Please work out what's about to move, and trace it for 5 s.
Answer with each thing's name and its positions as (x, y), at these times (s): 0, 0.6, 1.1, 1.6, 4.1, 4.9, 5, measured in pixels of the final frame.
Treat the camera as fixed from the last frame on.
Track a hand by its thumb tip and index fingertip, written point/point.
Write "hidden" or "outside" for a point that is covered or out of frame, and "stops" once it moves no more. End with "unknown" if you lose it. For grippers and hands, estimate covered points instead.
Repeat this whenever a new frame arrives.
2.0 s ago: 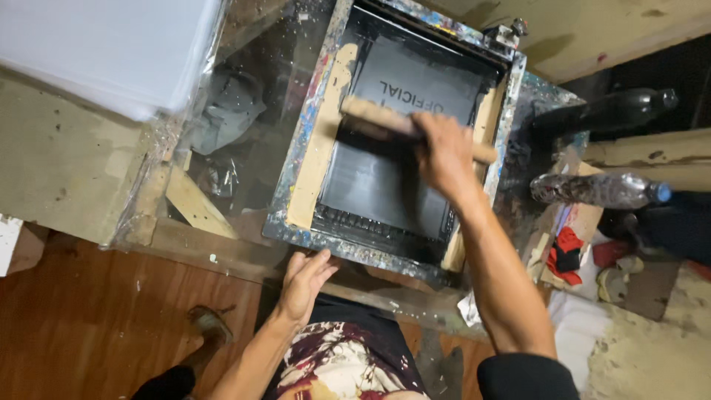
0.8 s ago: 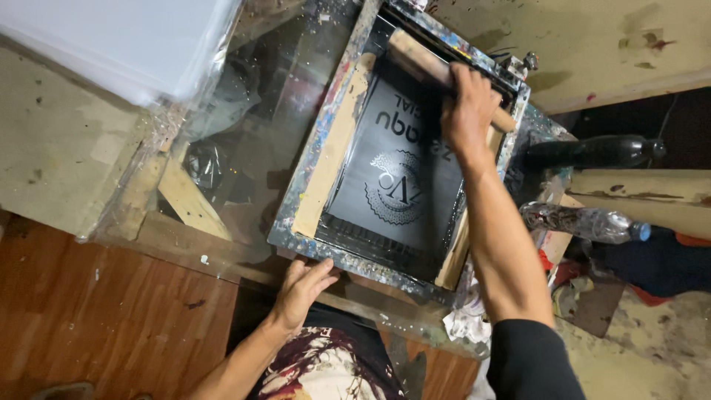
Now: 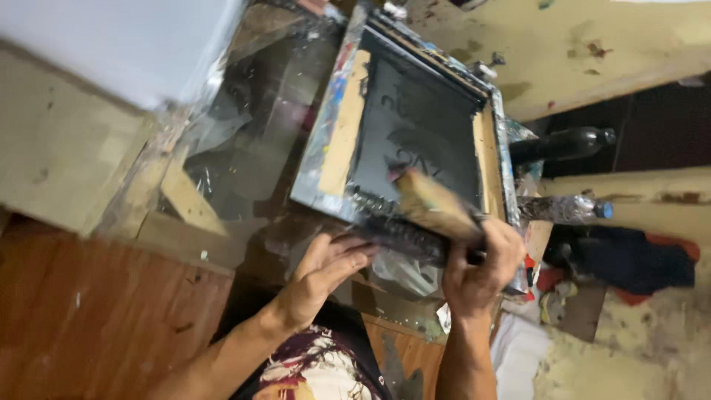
wooden squeegee: (450, 216) (513, 171) (522, 169) (523, 167) (548, 189) (515, 184) (521, 184)
paint-stained screen printing frame: (413, 144) (439, 148) (447, 153) (443, 142) (508, 153) (439, 148) (441, 148)
left hand: (358, 266)/(359, 252) (308, 291)/(291, 278) (328, 289)/(305, 273) (327, 291)/(300, 275) (354, 309)/(321, 281) (319, 293)/(296, 271) (324, 295)/(302, 273)
right hand: (467, 239)/(483, 228) (509, 206)/(544, 187) (517, 205)/(557, 177) (515, 203)/(555, 171) (536, 207)/(555, 176) (504, 208)/(537, 183) (508, 209)/(542, 182)

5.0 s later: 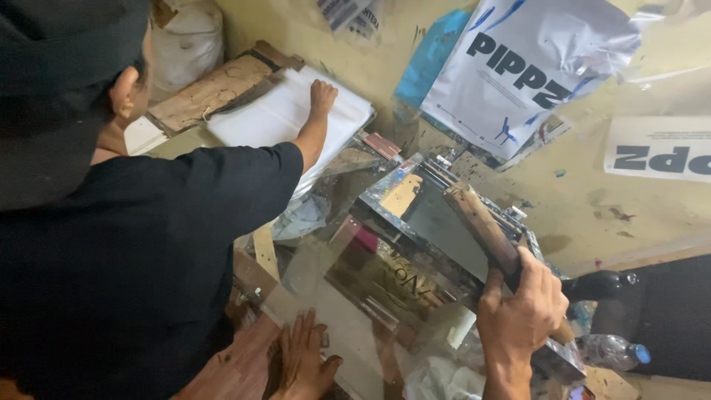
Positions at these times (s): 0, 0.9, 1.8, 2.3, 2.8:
wooden squeegee: (505, 256) (520, 237) (531, 214) (537, 206) (534, 207)
paint-stained screen printing frame: (458, 239) (460, 229) (467, 227) (468, 219) (470, 220)
left hand: (341, 367)/(328, 336) (315, 396)/(297, 366) outside (236, 272)/(261, 250) outside
right hand: (498, 278)/(519, 254) (514, 268)/(538, 237) (532, 249)/(559, 220) (545, 249)/(570, 228) (541, 247)/(568, 230)

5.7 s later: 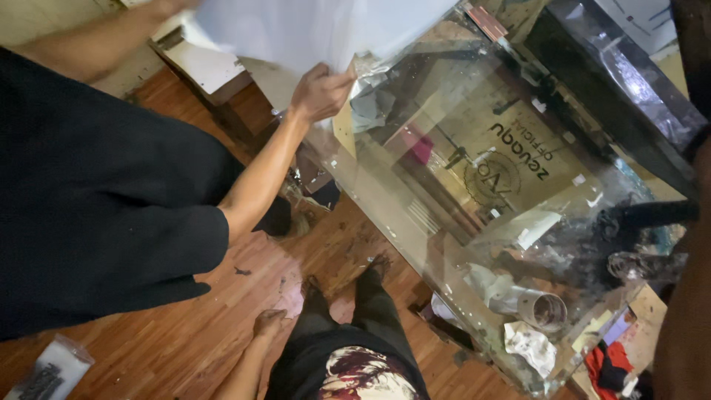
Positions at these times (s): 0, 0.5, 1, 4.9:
paint-stained screen printing frame: hidden hidden (625, 98) (662, 163)
left hand: (296, 310)/(299, 311) (290, 316)/(289, 317) (292, 311)/(288, 313) (489, 260)/(491, 289)

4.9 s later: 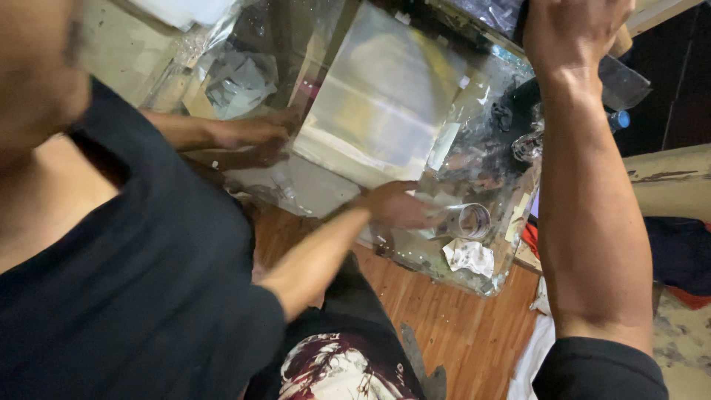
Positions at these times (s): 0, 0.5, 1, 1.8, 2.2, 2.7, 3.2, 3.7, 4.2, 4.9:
wooden squeegee: (589, 17) outside outside outside (467, 44) (417, 120) (387, 142) (427, 29) (423, 55) outside
paint-stained screen printing frame: (528, 33) (503, 10) (491, 1) (476, 9) (424, 49) (401, 74) (397, 67) (397, 67) (392, 26) outside
left hand: (407, 193)/(420, 218) (327, 185)/(358, 201) (294, 199)/(294, 191) (294, 164)/(297, 162) (331, 121)/(335, 92) (308, 185)/(293, 192) (308, 191)/(294, 197) (312, 188)/(319, 195) (319, 147)/(329, 152) (310, 144)/(298, 125)
right hand: outside outside outside outside (482, 64)/(499, 48) (419, 139)/(420, 110) (383, 163)/(384, 130) (420, 56)/(429, 20) (437, 64)/(440, 42) outside

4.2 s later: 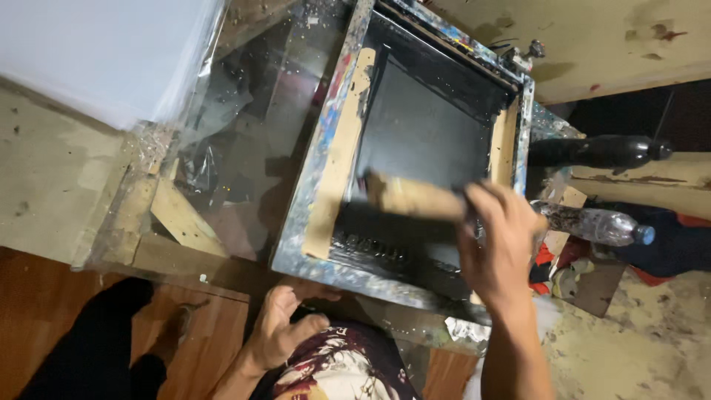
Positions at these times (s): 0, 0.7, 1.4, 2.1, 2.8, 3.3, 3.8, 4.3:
wooden squeegee: (450, 204) outside outside (686, 146) (622, 100) (567, 148) (518, 192) (473, 233)
paint-stained screen printing frame: (413, 161) (498, 145) (492, 152) (486, 153) (505, 117) (477, 136) (447, 155) (417, 175)
clear plastic bag: (389, 200) (389, 200) (381, 205) (385, 209) (364, 201) (66, 93) outside outside
left hand: (331, 324)/(339, 305) (312, 261)/(294, 233) (322, 246)/(309, 241) (336, 256)/(331, 250) (244, 237)/(260, 231) outside outside (333, 300)/(326, 283)
right hand: (468, 221)/(473, 194) (709, 207)/outside (697, 221)/outside (690, 223)/outside (644, 184)/(625, 211) unknown

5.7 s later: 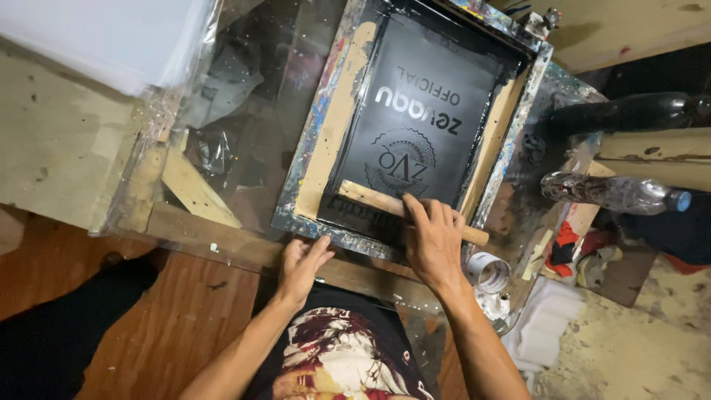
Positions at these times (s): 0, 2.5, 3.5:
left hand: (326, 245)/(319, 242) (327, 216)/(311, 195) (312, 248)/(309, 246)

